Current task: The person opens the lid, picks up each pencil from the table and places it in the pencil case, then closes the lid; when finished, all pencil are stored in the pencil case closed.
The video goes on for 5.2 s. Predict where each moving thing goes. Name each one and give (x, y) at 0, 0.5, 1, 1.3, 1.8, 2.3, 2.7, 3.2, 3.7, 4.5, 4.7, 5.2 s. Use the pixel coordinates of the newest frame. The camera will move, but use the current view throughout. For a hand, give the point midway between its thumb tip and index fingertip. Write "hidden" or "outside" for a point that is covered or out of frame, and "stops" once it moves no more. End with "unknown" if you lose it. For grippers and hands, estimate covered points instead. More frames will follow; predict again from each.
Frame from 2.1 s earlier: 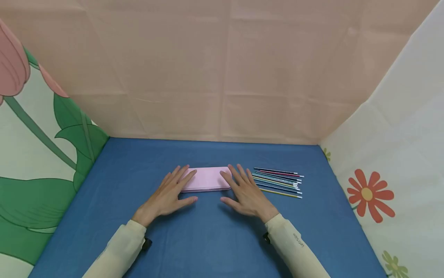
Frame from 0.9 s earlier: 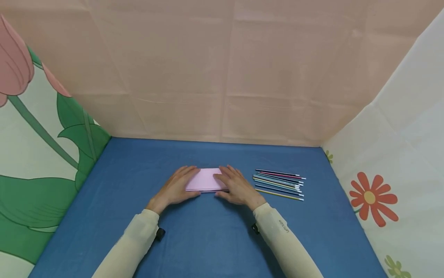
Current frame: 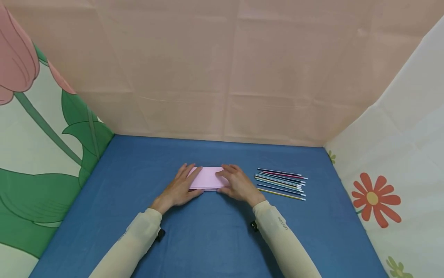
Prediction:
left hand: (198, 179) (198, 179) (199, 179) (199, 179) (198, 179) (199, 178) (193, 177) (187, 178) (187, 179) (187, 174) stops
right hand: (214, 182) (214, 182) (214, 182) (214, 181) (214, 181) (214, 181) (215, 181) (215, 180) (221, 177) (229, 162) (230, 160) (227, 163)

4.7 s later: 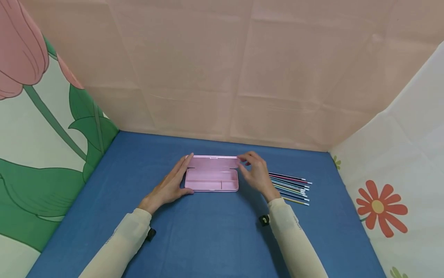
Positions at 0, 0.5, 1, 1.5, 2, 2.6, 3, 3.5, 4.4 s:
right hand: (235, 161) (232, 164) (226, 177) (225, 180) (225, 179) (236, 177) (249, 184) (271, 195) (288, 202)

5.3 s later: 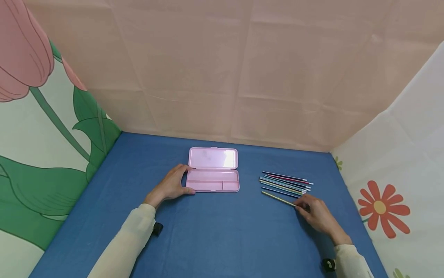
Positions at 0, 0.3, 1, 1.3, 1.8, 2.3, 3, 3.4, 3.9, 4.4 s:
yellow pencil: (283, 201) (282, 198) (258, 186) (244, 180) (224, 177) (214, 177) (211, 181) (211, 182) hidden hidden
right hand: (292, 207) (291, 204) (268, 189) (255, 184) (235, 179) (221, 178) (218, 178) (217, 180) (218, 179) (225, 182)

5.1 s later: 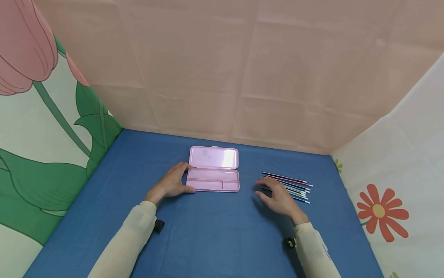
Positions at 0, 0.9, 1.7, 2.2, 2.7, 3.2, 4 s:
dark blue pencil: (300, 200) (300, 200) (284, 197) (284, 198) (283, 198) (274, 192) (243, 183)
right hand: (253, 188) (287, 198) (291, 202) (291, 204) (291, 202) (282, 196) (252, 186)

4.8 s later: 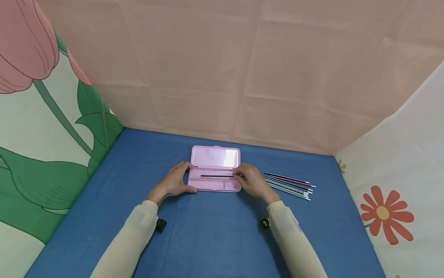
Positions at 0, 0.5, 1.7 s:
dark blue pencil: (223, 176) (214, 177) (214, 178)
right hand: (232, 176) (220, 176) (220, 176)

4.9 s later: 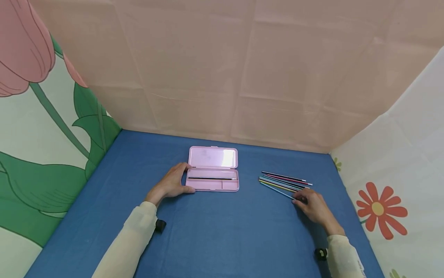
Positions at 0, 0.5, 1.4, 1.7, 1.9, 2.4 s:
light blue pencil: (280, 192) (280, 193) (260, 186) (252, 184) (247, 183) (232, 179)
right hand: (290, 200) (290, 198) (271, 190) (262, 188) (256, 185) (242, 180)

